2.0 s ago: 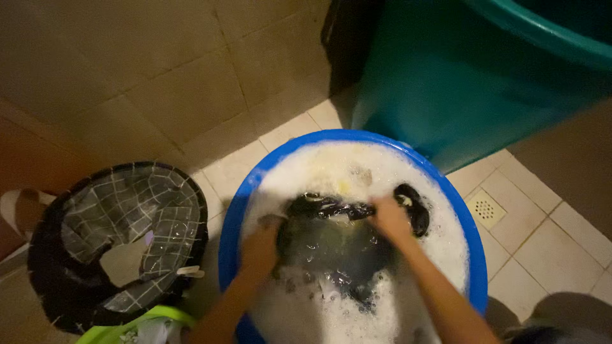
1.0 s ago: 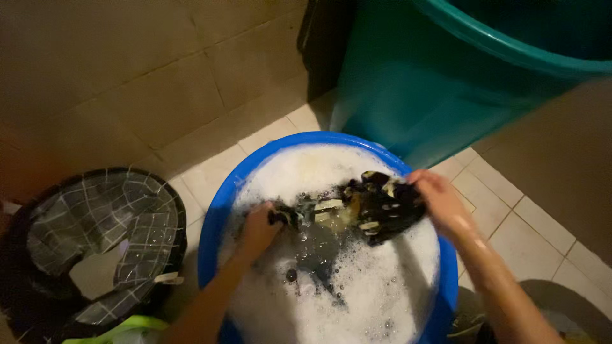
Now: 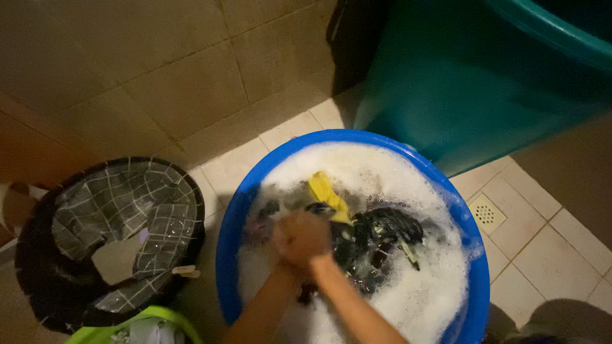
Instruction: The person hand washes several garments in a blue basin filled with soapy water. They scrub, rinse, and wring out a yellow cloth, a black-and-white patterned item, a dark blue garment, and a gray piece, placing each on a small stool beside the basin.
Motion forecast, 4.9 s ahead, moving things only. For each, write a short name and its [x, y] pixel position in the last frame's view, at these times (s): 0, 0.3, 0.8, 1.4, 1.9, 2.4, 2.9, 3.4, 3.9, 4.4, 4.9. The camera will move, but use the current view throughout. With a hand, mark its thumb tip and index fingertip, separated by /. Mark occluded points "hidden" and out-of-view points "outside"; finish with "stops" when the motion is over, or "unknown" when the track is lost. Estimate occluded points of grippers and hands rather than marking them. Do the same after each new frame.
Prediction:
black garment with cream pattern: [356, 234] [342, 234] [345, 225] [317, 232] [371, 209] [353, 215] [338, 212] [361, 206] [377, 215] [409, 241] outside
left hand: [307, 224]/[311, 224] [296, 212]/[297, 219] [343, 263]/[333, 209] [347, 221]/[360, 222] [307, 211]/[303, 194] [291, 220]/[275, 217] [275, 183]/[273, 175] [314, 230]/[321, 212] [311, 244]/[326, 222] [393, 201]/[426, 144] [591, 276]/[515, 39]
right hand: [277, 225]/[281, 223] [346, 198]/[352, 194] [421, 247]/[407, 215] [321, 239]/[324, 228] [430, 206]/[446, 197] [292, 263]/[300, 224] [382, 227]/[380, 214] [374, 233]/[362, 219] [386, 237]/[373, 234] [442, 221]/[446, 168] unknown

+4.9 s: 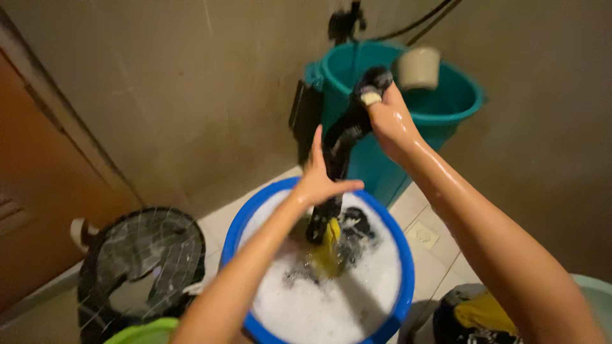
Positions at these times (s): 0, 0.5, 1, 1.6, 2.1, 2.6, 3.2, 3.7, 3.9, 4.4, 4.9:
black garment with cream pattern: [344, 143] [436, 128] [354, 189] [339, 189] [332, 208] [344, 205] [335, 198] [351, 209] [356, 212] [482, 239] [565, 321]
left hand: [359, 185]/[317, 124] [350, 214]/[348, 201] [320, 151]/[326, 143] [320, 164]/[328, 171] [299, 207]/[316, 208] [333, 209]/[332, 191] [328, 195]/[338, 197] [352, 216]/[349, 213] [364, 217]/[361, 213] [421, 253]/[426, 260] outside/[458, 310]
right hand: [362, 93]/[361, 86] [516, 25]/[516, 31] [405, 246]/[402, 231] [345, 210]/[326, 202] [359, 211]/[341, 207] [371, 221]/[344, 215] [336, 229]/[343, 219] [322, 263]/[323, 255] [324, 268]/[325, 260] [513, 256]/[511, 263] outside/[547, 330]

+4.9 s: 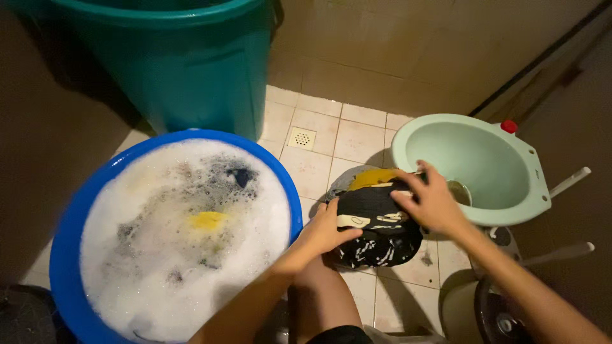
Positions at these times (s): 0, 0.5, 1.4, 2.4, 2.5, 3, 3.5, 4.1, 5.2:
black garment with cream pattern: [375, 210] [374, 195] [220, 188] stops
yellow cloth: [207, 221] [207, 221] [209, 219] [181, 183] [180, 195] [197, 196] [159, 203] [148, 187] [184, 217]
left hand: [359, 232]/[336, 196] [360, 226]/[342, 213] [155, 273]/[155, 269] [123, 224]/[130, 217] [106, 222]/[111, 216] [147, 229]/[146, 226] [103, 198]/[103, 202] [192, 202]/[195, 202] [132, 242]/[129, 232]
right hand: [397, 196]/[400, 172] [389, 187]/[382, 172] [223, 230]/[223, 209] [214, 149]/[222, 152] [232, 158]/[235, 156] [195, 216]/[194, 209] [198, 169]/[206, 167] [190, 176]/[196, 180] [241, 175]/[237, 176]

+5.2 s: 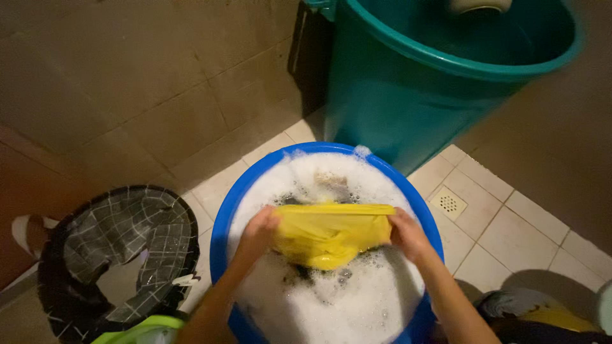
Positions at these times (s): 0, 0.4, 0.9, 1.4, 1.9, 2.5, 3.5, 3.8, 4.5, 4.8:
yellow cloth: [332, 232] [328, 218] [322, 213] [321, 199] [329, 221] [304, 212] [318, 213] [299, 198] [307, 199] [329, 205]
left hand: [279, 225]/[281, 215] [261, 198]/[269, 200] [305, 240]/[310, 238] [280, 184]/[288, 173] [302, 183]/[305, 165] [315, 221]/[309, 213] [309, 214]/[300, 198] [312, 221]/[305, 204] [288, 205]/[277, 186] [298, 211]/[290, 193]
right hand: [390, 216]/[384, 214] [401, 211]/[391, 205] [338, 232]/[339, 217] [377, 201]/[377, 189] [348, 204]/[356, 184] [281, 226]/[277, 216] [333, 221]/[342, 209] [275, 211]/[280, 204] [339, 204]/[349, 189] [342, 211]/[345, 206]

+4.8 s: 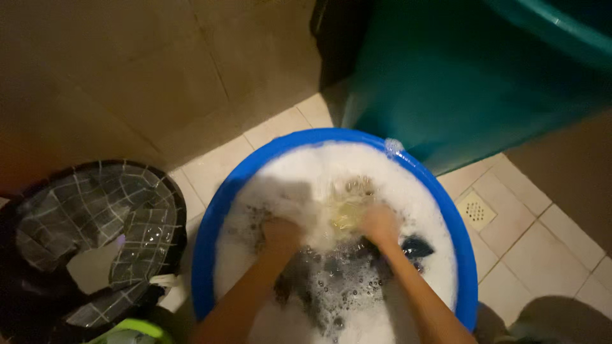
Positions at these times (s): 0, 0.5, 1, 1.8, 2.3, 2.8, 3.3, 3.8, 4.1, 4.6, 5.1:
yellow cloth: [344, 216] [378, 206] [373, 236] [364, 264] [370, 258] [368, 294] [489, 266] outside outside outside outside
left hand: [307, 224]/[299, 200] [309, 197]/[303, 177] [363, 226]/[360, 204] [381, 284]/[384, 255] [353, 196]/[363, 199] [430, 215]/[429, 217] [435, 251]/[454, 243] outside outside outside [375, 284]/[367, 264]
right hand: [358, 222]/[362, 215] [444, 211]/[446, 189] [391, 230]/[368, 217] [404, 238]/[358, 225] [364, 296]/[371, 275] [377, 332]/[343, 302] [568, 285]/[582, 262] outside outside outside outside

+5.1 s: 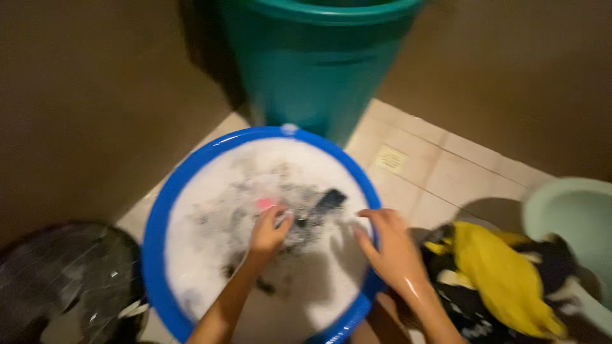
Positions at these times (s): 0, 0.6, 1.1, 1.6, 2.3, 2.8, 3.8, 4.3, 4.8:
dark blue jeans: [328, 203] [288, 212] [305, 195] [277, 172] [244, 200] [263, 193] [260, 173] [257, 33] outside
left hand: [290, 216]/[284, 206] [256, 242]/[249, 226] [269, 249]/[259, 213] [233, 190]/[232, 181] [166, 211]/[175, 207] [252, 231]/[245, 212] [157, 162]/[166, 152] outside outside
right hand: [362, 237]/[365, 219] [282, 217]/[280, 202] [331, 175]/[335, 150] [294, 155]/[310, 114] [320, 210]/[325, 202] [262, 210]/[297, 194] [336, 133]/[323, 134] outside outside

